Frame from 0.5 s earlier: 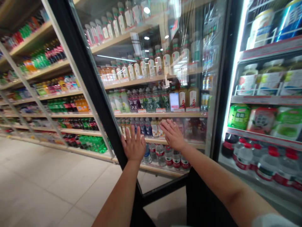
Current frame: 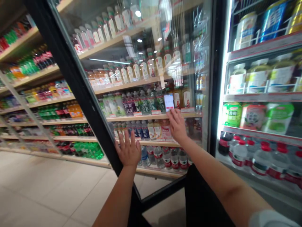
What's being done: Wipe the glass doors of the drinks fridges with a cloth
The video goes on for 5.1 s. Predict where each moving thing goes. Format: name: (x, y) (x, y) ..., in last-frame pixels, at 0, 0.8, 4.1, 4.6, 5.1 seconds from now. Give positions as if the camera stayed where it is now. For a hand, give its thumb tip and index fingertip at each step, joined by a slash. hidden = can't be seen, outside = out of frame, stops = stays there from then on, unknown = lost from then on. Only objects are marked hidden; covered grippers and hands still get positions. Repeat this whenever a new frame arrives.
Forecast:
crumpled pale patterned cloth: (173, 115) (169, 109) (160, 109) (168, 106) (168, 97)
left hand: (138, 140)/(133, 131) (130, 104)/(122, 87) (146, 119)/(137, 99) unknown
right hand: (171, 124)/(166, 114) (167, 119)/(165, 107) (161, 117)/(154, 108) (167, 115)/(161, 106) (168, 107)/(163, 95)

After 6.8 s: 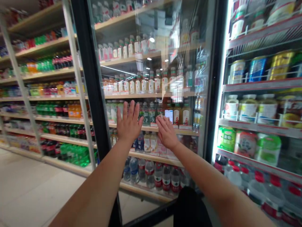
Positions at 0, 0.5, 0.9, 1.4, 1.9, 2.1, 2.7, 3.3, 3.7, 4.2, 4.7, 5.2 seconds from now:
crumpled pale patterned cloth: (161, 121) (167, 107) (186, 107) (163, 112) (178, 108) (181, 111) (181, 111) (146, 113) (134, 108) (150, 113) (139, 104) (147, 111)
left hand: (142, 118)/(139, 104) (142, 118)/(139, 104) (142, 118)/(139, 105) (142, 118)/(138, 105) (141, 118)/(138, 105) (141, 118)/(138, 105) (141, 118)/(138, 104) (149, 127)/(149, 112) (147, 122)/(148, 108) (148, 122)/(156, 111) (142, 116)/(145, 102) (147, 117)/(151, 107)
right hand: (161, 129)/(157, 118) (162, 117)/(161, 104) (178, 112)/(179, 102) (164, 119)/(160, 108) (173, 115)/(173, 103) (177, 117)/(177, 106) (180, 117)/(181, 106) (150, 116)/(151, 103) (167, 122)/(168, 112) stops

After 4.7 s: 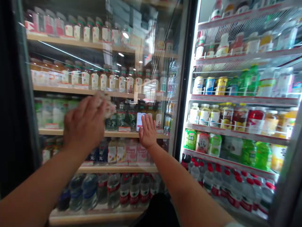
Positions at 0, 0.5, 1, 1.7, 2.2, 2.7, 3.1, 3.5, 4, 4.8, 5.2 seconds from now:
crumpled pale patterned cloth: (103, 105) (115, 114) (115, 121) (123, 130) (102, 110) (121, 126) (122, 129) (124, 132) (109, 116) (98, 114) (105, 118)
left hand: (108, 121)/(113, 103) (114, 123)/(122, 110) (113, 129)/(123, 114) (120, 133)/(131, 122) (107, 123)/(118, 108) (117, 130)/(127, 120) (121, 135)/(132, 124) (119, 137)/(130, 126) (113, 129)/(121, 117) (104, 129)/(111, 115) (108, 132)/(116, 117)
right hand: (140, 128)/(141, 117) (141, 128)/(141, 117) (142, 129)/(143, 118) (141, 130)/(144, 119) (141, 131)/(143, 120) (141, 131)/(144, 120) (141, 131)/(144, 120) (141, 132)/(143, 121) (144, 122)/(149, 110) (147, 123)/(150, 112) (147, 123)/(149, 112)

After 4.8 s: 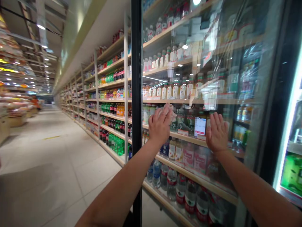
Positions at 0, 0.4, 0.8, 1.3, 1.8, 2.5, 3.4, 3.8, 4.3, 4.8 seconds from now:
crumpled pale patterned cloth: (168, 114) (172, 118) (173, 122) (177, 123) (186, 123) (179, 122) (176, 125) (176, 127) (167, 119) (171, 129)
left hand: (171, 126)/(176, 116) (173, 129)/(179, 118) (174, 133)/(180, 124) (174, 127)/(181, 124) (184, 128)/(190, 125) (176, 126)/(185, 121) (173, 130)/(180, 128) (174, 133)/(180, 131) (169, 131)/(175, 126) (173, 138)/(178, 134)

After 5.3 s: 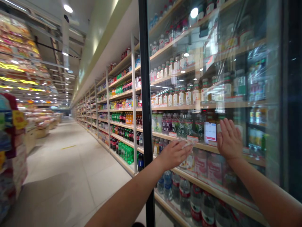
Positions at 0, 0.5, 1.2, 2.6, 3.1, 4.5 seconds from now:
crumpled pale patterned cloth: (184, 146) (179, 133) (194, 138) (176, 125) (178, 128) (186, 140)
left hand: (185, 150)/(190, 146) (181, 142)/(186, 138) (192, 140)/(198, 137) (179, 138)/(184, 133) (180, 140)/(186, 135) (187, 150)/(192, 145)

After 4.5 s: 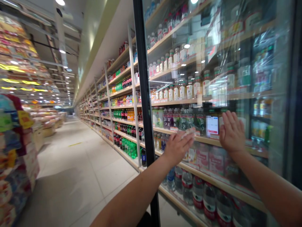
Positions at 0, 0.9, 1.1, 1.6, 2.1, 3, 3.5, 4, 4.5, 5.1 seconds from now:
crumpled pale patterned cloth: (187, 134) (191, 142) (184, 130) (183, 132) (188, 134) (221, 129) (236, 122) (217, 134) (220, 130) (240, 125)
left hand: (188, 144)/(193, 139) (191, 149)/(197, 145) (185, 140)/(192, 135) (184, 142)/(190, 135) (189, 143)/(194, 136) (189, 149)/(191, 136) (185, 144)/(182, 132) (185, 144)/(182, 132) (185, 144)/(182, 132) (184, 147)/(181, 134)
right hand: (220, 127)/(224, 114) (221, 127)/(224, 113) (221, 126)/(224, 113) (222, 126)/(224, 114) (225, 129)/(224, 116) (216, 134)/(225, 123) (227, 129)/(238, 118) (217, 141)/(219, 129) (221, 138)/(221, 126) (232, 132)/(240, 121)

